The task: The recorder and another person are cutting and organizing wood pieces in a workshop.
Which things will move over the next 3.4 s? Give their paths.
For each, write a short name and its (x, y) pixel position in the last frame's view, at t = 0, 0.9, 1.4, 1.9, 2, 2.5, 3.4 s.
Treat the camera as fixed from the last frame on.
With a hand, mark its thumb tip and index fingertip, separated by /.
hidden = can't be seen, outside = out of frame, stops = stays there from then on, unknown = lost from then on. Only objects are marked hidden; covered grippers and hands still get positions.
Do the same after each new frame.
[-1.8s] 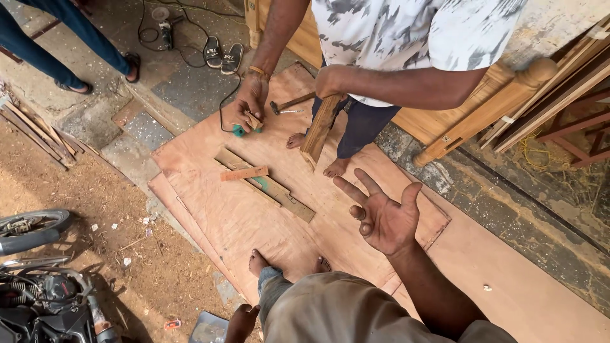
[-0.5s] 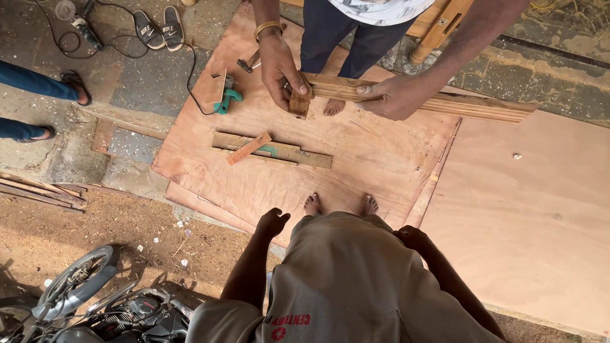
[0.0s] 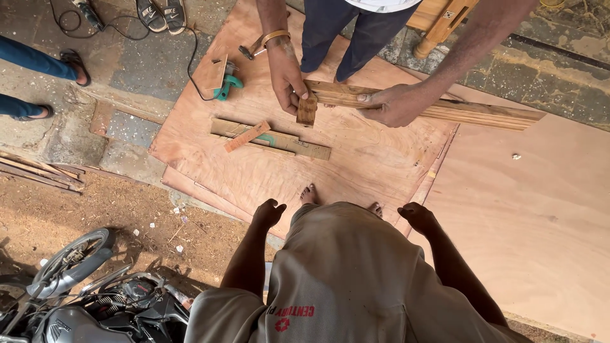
left hand: (285, 206)/(275, 203) (341, 223)/(329, 222) (367, 209)/(354, 206) (390, 181)/(378, 174) (407, 169)/(395, 161) (463, 158)/(452, 149) (527, 147)/(510, 139)
right hand: (398, 209)/(405, 210) (442, 222)/(445, 224) (457, 236)/(459, 243) (494, 249)/(492, 254) (507, 258)/(504, 263) (499, 280)/(487, 285) outside

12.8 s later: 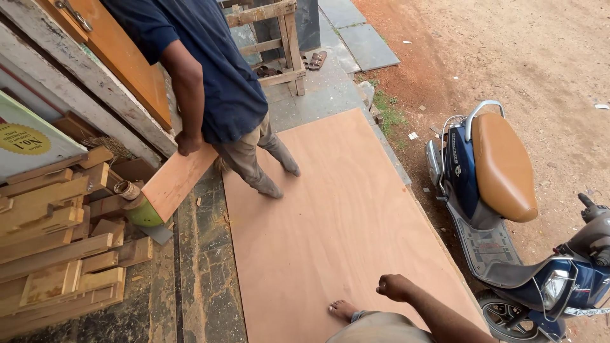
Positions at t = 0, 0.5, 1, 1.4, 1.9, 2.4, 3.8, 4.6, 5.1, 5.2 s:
right hand: (377, 290)/(381, 287) (381, 279)/(385, 276) (379, 283)/(383, 279) (368, 268)/(371, 263) (338, 266)/(339, 259) (284, 281)/(287, 272) (15, 321)/(27, 313) outside outside outside

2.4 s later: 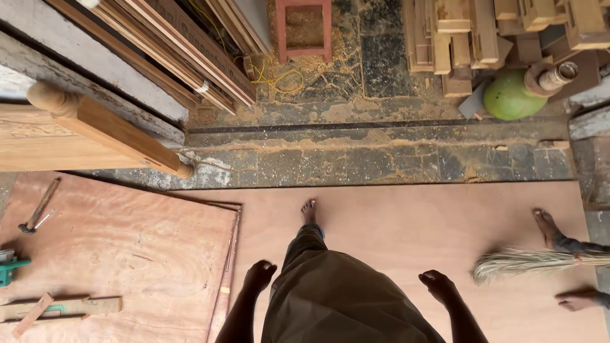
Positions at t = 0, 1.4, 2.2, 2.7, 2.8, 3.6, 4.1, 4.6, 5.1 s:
stack of white laminated plywood panels: outside outside outside outside outside outside outside outside (382, 10)
left hand: (276, 265)/(271, 266) (318, 7)/(311, 15) outside outside outside outside outside outside outside
right hand: (418, 275)/(423, 276) outside/(439, 5) outside outside outside outside outside outside outside

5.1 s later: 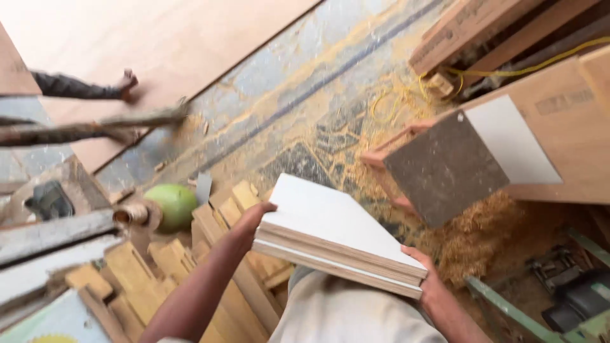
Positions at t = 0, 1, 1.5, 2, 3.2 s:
stack of white laminated plywood panels: (335, 233) (366, 19) outside outside (414, 29)
left hand: (274, 204)/(281, 213) outside outside outside outside
right hand: (405, 246)/(391, 252) outside/(418, 8) outside outside (478, 12)/(465, 18)

